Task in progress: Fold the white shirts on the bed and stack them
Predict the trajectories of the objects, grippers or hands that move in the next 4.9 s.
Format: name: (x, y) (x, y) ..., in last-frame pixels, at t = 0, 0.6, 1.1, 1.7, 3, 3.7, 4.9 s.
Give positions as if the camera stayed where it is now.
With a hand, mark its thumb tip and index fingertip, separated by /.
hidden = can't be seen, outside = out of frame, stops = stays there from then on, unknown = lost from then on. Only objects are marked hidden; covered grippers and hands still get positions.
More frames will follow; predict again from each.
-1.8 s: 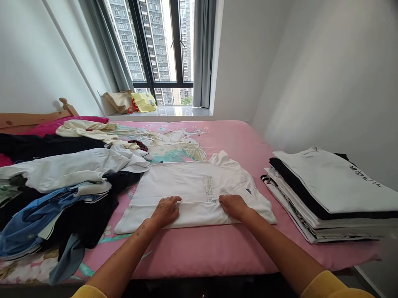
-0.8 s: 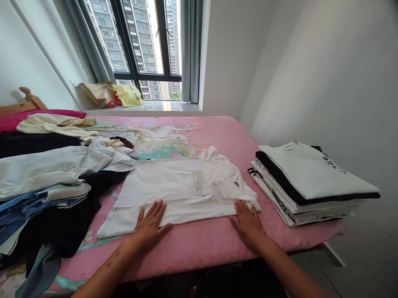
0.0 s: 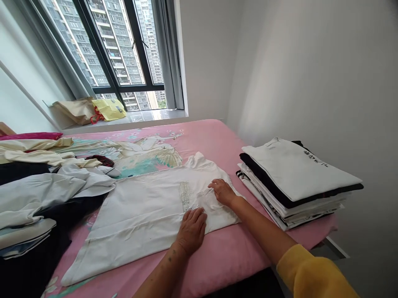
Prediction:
left hand: (203, 224)/(208, 216) (203, 225)/(203, 213) (203, 223)/(202, 205) (191, 203)/(194, 191) (196, 198)/(196, 199) (195, 198)/(196, 197) (196, 199)/(199, 197)
right hand: (217, 190)/(209, 187) (213, 186)/(210, 187) (221, 180)/(220, 178) (211, 196)/(207, 192) (215, 185)/(207, 181) (222, 203)/(222, 204) (211, 202)/(212, 193)

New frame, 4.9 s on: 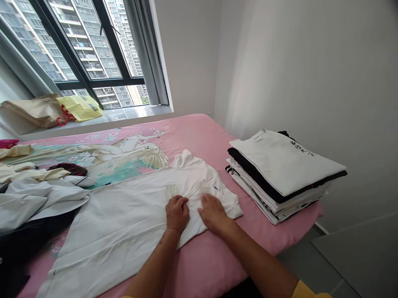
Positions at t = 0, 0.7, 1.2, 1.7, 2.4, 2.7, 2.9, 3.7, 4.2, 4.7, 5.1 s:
white T-shirt with small print: (152, 209) (155, 208) (152, 207) (155, 212) (153, 214) (154, 214) (153, 216) (153, 216) (155, 214) (155, 240) (156, 247)
left hand: (184, 204)/(188, 201) (184, 202)/(188, 198) (185, 200)/(188, 197) (177, 258)/(183, 241) (177, 249)/(189, 237) (175, 265)/(171, 240) (156, 274)/(148, 249) outside outside/(62, 286) outside outside
right hand: (201, 206)/(201, 195) (200, 207)/(202, 193) (248, 222)/(246, 212) (239, 213)/(240, 216) (209, 239)/(202, 229) (219, 240)/(222, 216) (235, 236)/(236, 215) (240, 236)/(233, 221) (234, 218)/(224, 212) (259, 245)/(241, 237) (248, 265)/(236, 251)

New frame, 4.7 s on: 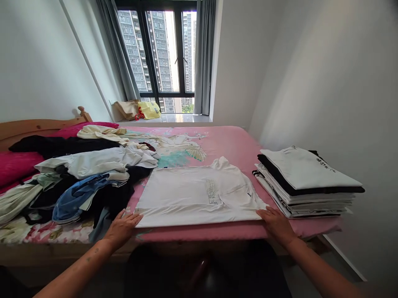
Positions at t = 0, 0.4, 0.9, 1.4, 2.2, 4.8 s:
left hand: (131, 225)/(144, 218) (135, 230)/(147, 222) (191, 225)/(201, 217) (161, 226)/(161, 211) (180, 222)/(181, 207) (154, 222)/(148, 209)
right hand: (268, 218)/(256, 212) (257, 221)/(250, 213) (216, 220)/(222, 205) (215, 223)/(222, 206) (202, 240)/(198, 222) (241, 215)/(242, 204)

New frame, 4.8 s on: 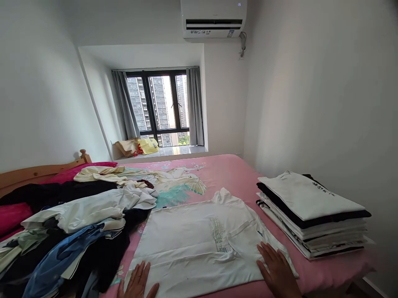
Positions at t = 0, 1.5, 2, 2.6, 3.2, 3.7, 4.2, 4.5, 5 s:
white T-shirt with small print: (199, 242) (199, 242) (199, 242) (204, 236) (206, 234) (202, 239) (203, 240) (205, 246) (205, 246)
left hand: (155, 285)/(148, 264) (152, 281)/(154, 259) (133, 275)/(146, 250) (207, 276)/(205, 260) (246, 273)/(241, 250) (245, 276)/(242, 252) (214, 254)/(215, 240) (181, 241)/(179, 229) (167, 217)/(164, 210)
right hand: (258, 262)/(256, 246) (261, 290)/(255, 266) (264, 294)/(258, 270) (301, 256)/(297, 268) (292, 251)/(296, 261) (288, 244)/(295, 257) (248, 240)/(245, 233) (240, 237)/(239, 224) (229, 211)/(228, 205)

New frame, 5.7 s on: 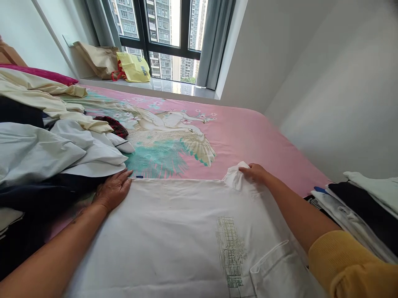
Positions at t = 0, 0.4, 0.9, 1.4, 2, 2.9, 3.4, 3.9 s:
white T-shirt with small print: (196, 247) (197, 253) outside outside (186, 284) (189, 280) (193, 287) (192, 296)
left hand: (130, 179)/(132, 171) (127, 180)/(132, 171) (82, 218)/(94, 215) (42, 297)/(69, 286) outside (251, 267)/(250, 245) (167, 253)/(160, 230) (43, 254)/(67, 234)
right hand: (240, 168)/(245, 169) (248, 168)/(248, 165) (302, 213)/(291, 204) outside/(301, 293) outside/(294, 286) (283, 242)/(268, 223) (256, 235)/(256, 218) (256, 235)/(257, 218)

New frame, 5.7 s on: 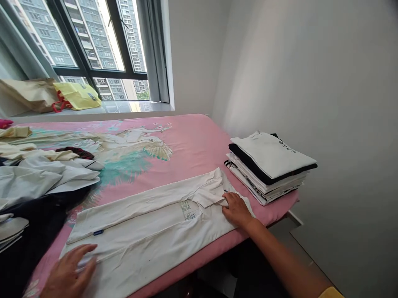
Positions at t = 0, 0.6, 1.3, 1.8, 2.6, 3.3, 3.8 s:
white T-shirt with small print: (165, 225) (171, 214) (170, 205) (169, 205) (168, 211) (173, 215) (165, 221)
right hand: (227, 206)/(223, 197) (232, 189)/(227, 187) (219, 177)/(216, 176) (210, 181)/(208, 172) (221, 171)/(218, 169) (221, 185)/(220, 184) (219, 185)/(219, 186)

